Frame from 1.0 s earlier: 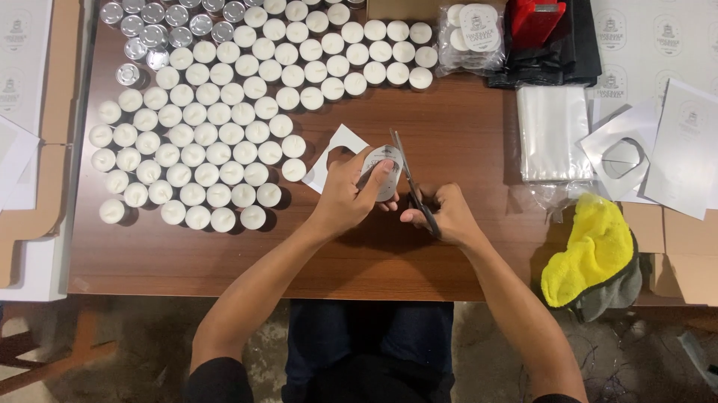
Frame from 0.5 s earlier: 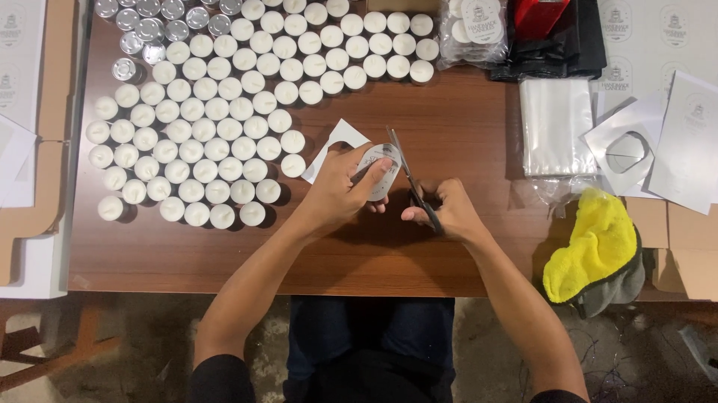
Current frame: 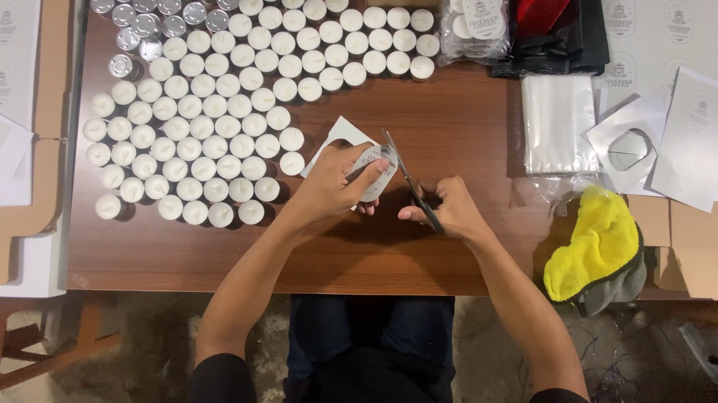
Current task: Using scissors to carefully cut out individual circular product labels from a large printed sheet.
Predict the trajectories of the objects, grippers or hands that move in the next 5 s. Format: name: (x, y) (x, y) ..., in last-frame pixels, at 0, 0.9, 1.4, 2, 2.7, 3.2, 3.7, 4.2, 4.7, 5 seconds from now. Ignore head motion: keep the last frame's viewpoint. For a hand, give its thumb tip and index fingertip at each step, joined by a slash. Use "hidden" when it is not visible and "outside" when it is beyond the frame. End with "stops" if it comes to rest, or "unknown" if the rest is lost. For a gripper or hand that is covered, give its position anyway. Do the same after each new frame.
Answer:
black-handled scissors: (414, 191) (412, 197) (412, 199) (413, 204) (422, 177) (434, 161) (431, 162) (422, 167) stops
white oval printed label: (374, 172) (365, 180) (362, 184) (358, 190) (367, 185) (370, 178) (370, 185) (385, 182) (402, 170) (437, 127)
left hand: (387, 167)/(389, 180) (379, 175)/(375, 194) (376, 183)/(371, 201) (372, 189)/(365, 206) (382, 186)/(375, 195) (374, 170)/(369, 177) (371, 188)/(385, 175) (389, 182)/(398, 153) (386, 139)/(394, 152) (314, 106)/(340, 120)
right hand: (396, 216)/(421, 217) (394, 219)/(419, 217) (396, 224)/(420, 221) (400, 227)/(422, 221) (405, 201)/(429, 200) (447, 183)/(458, 173) (445, 184)/(453, 177) (423, 181)/(432, 169) (411, 174)/(413, 169) (445, 131)/(458, 112)

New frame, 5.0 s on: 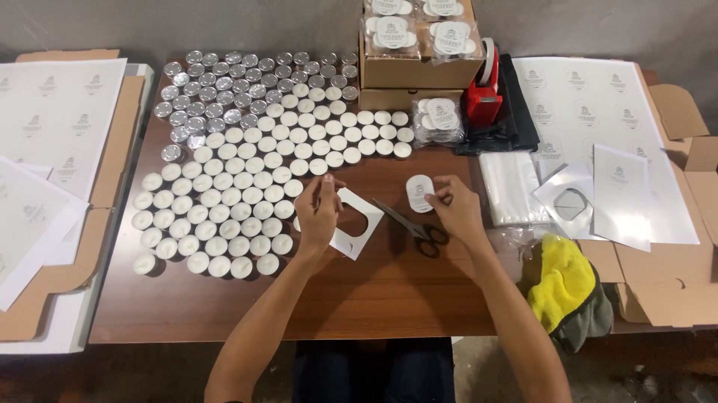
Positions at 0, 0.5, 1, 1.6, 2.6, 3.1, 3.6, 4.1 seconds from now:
black-handled scissors: (413, 228) (413, 228) (413, 228) (413, 228) (413, 228) (413, 228) (413, 228) (389, 223)
white paper scrap with oval hole: (351, 222) (350, 221) (367, 235) (364, 244) (584, 187) (615, 200) (622, 201) (622, 201)
left hand: (327, 177)/(346, 187) (311, 176)/(331, 186) (317, 178)/(336, 190) (319, 179)/(336, 192) (326, 178)/(342, 193) (328, 180)/(344, 194) (347, 189)/(359, 204) (352, 191)/(361, 205)
right hand: (428, 197)/(436, 182) (361, 256)/(364, 247) (376, 271)/(374, 268) (370, 276)/(371, 274) (559, 219)/(567, 199) (604, 215)/(600, 211) (456, 233)/(457, 216) (410, 253)/(420, 232)

